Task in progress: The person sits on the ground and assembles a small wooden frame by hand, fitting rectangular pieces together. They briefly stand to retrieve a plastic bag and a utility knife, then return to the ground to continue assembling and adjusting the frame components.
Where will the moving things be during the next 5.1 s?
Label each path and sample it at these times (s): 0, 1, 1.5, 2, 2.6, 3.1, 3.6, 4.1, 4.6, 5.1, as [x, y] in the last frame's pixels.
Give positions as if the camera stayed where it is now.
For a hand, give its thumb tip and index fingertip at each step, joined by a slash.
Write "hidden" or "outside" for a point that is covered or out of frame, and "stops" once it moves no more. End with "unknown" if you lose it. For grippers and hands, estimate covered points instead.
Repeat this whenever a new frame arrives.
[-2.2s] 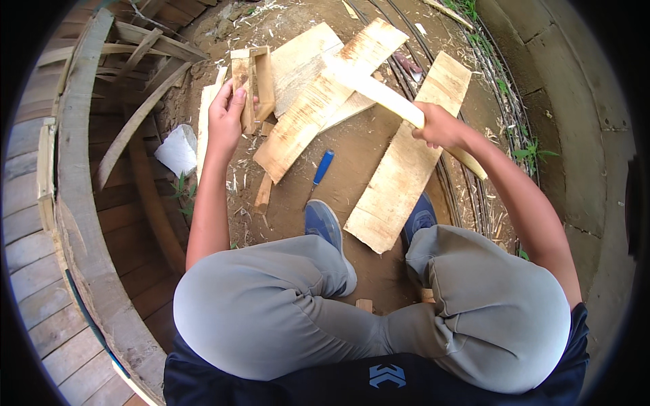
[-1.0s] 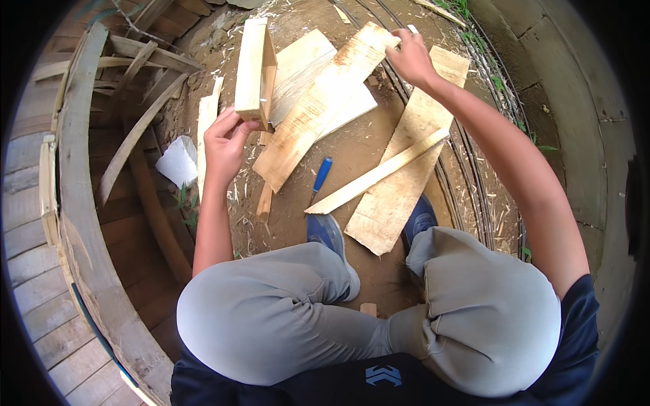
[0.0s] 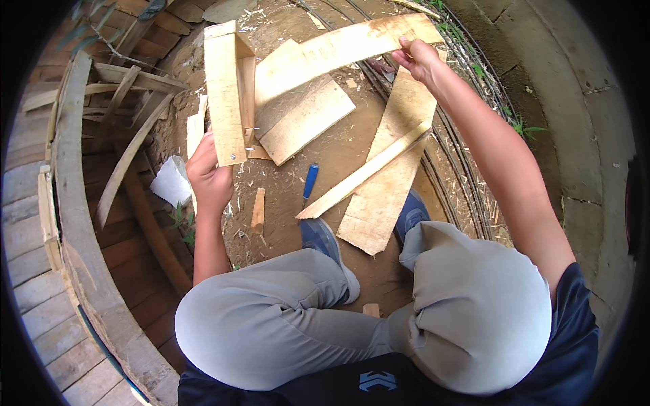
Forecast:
small rectangular wooden frame: [232, 93] [274, 99] [215, 99] [245, 98] [189, 117] [203, 109] [238, 134] [249, 142] [250, 126] [292, 107]
narrow pointed wooden strip: [366, 172] [364, 173] [442, 80] [454, 113] stops
long plank with brown streaks: [340, 49] [270, 47] stops
wide thin wooden plank: [394, 154] [394, 154] [394, 154] [393, 155] [365, 156] outside [345, 112] [338, 113] [341, 70] [349, 81]
left hand: [229, 145]/[235, 130] [281, 140]/[276, 125] [245, 134]/[232, 120] [261, 138]/[250, 122] [197, 135]/[190, 126] [180, 134]/[185, 116] [219, 135]/[230, 124] [234, 147]/[244, 145] [232, 151]/[235, 143] [269, 128]/[277, 123]
right hand: [397, 38]/[397, 43] [399, 165]/[380, 148] [465, 127]/[471, 114] [418, 171]/[399, 157] [412, 132]/[395, 126] [381, 43]/[344, 17] [339, 142]/[316, 116] [380, 153]/[353, 94] [365, 110]/[355, 38] [365, 118]/[363, 52]

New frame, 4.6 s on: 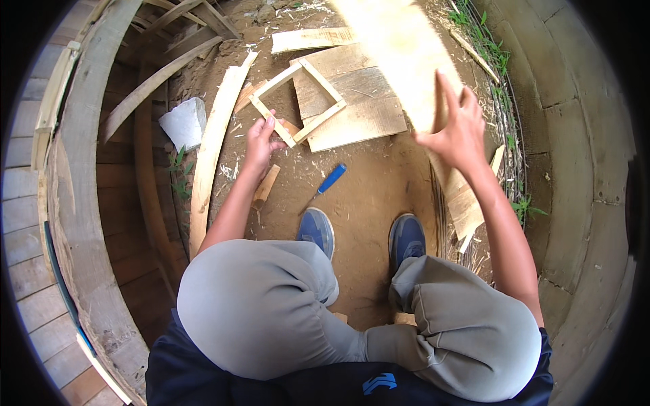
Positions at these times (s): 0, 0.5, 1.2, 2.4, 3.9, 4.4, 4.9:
small rectangular wooden frame: [298, 101] [347, 102] [333, 124] [312, 113] [341, 113] [335, 121] [336, 122]
wide thin wooden plank: [427, 96] [432, 109] [390, 138] [392, 145] [407, 122] [387, 131] [383, 130]
left hand: [270, 118]/[274, 112] [319, 112]/[324, 110] [329, 115]/[337, 118] [330, 113]/[332, 118] [327, 107]/[333, 117] [329, 107]/[335, 112] [332, 107]/[337, 112]
right hand: [419, 137]/[441, 73] [418, 145]/[442, 88] [383, 177]/[395, 126] [375, 175]/[385, 127] [395, 157]/[409, 106] [367, 149]/[381, 103] [361, 150]/[377, 105]

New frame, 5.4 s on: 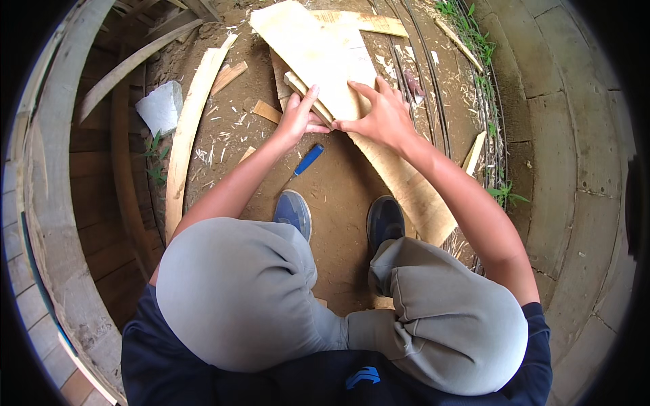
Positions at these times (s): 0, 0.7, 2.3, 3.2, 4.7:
small rectangular wooden frame: [313, 101] [315, 103] [328, 84] [342, 96] [370, 73]
wide thin wooden plank: [361, 110] [358, 112] [430, 113] [418, 113] [368, 146]
left hand: [316, 84]/[314, 93] [317, 85]/[311, 93] [286, 94]/[296, 98] [305, 101]/[311, 106] [298, 87]/[300, 84]
right hand: [339, 128]/[356, 83] [343, 128]/[355, 84] [432, 161]/[444, 116] [416, 156]/[428, 108] [398, 155]/[395, 150]

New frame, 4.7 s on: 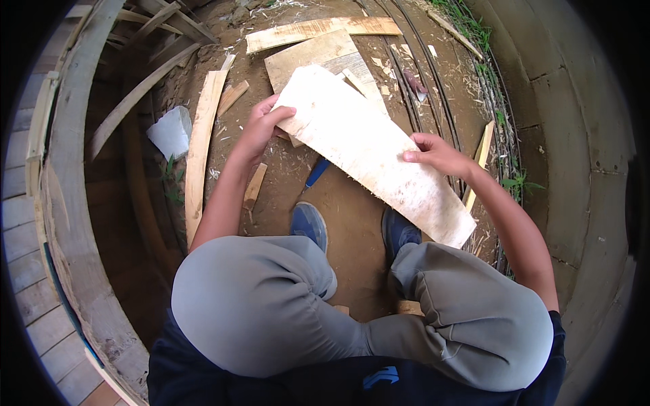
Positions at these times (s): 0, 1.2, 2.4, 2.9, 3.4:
small rectangular wooden frame: [350, 83] [350, 83] [350, 83] [350, 83] [334, 119]
wide thin wooden plank: [371, 152] [381, 176] [402, 182] [397, 210] [396, 221]
left hand: [293, 103]/[296, 99] [328, 114]/[323, 134] [239, 94]/[233, 94] [285, 120]/[283, 133] [321, 133]/[316, 149]
right hand: [402, 157]/[400, 152] [367, 209]/[362, 144] [373, 207]/[373, 132] [364, 237]/[345, 172] [367, 252]/[340, 194]

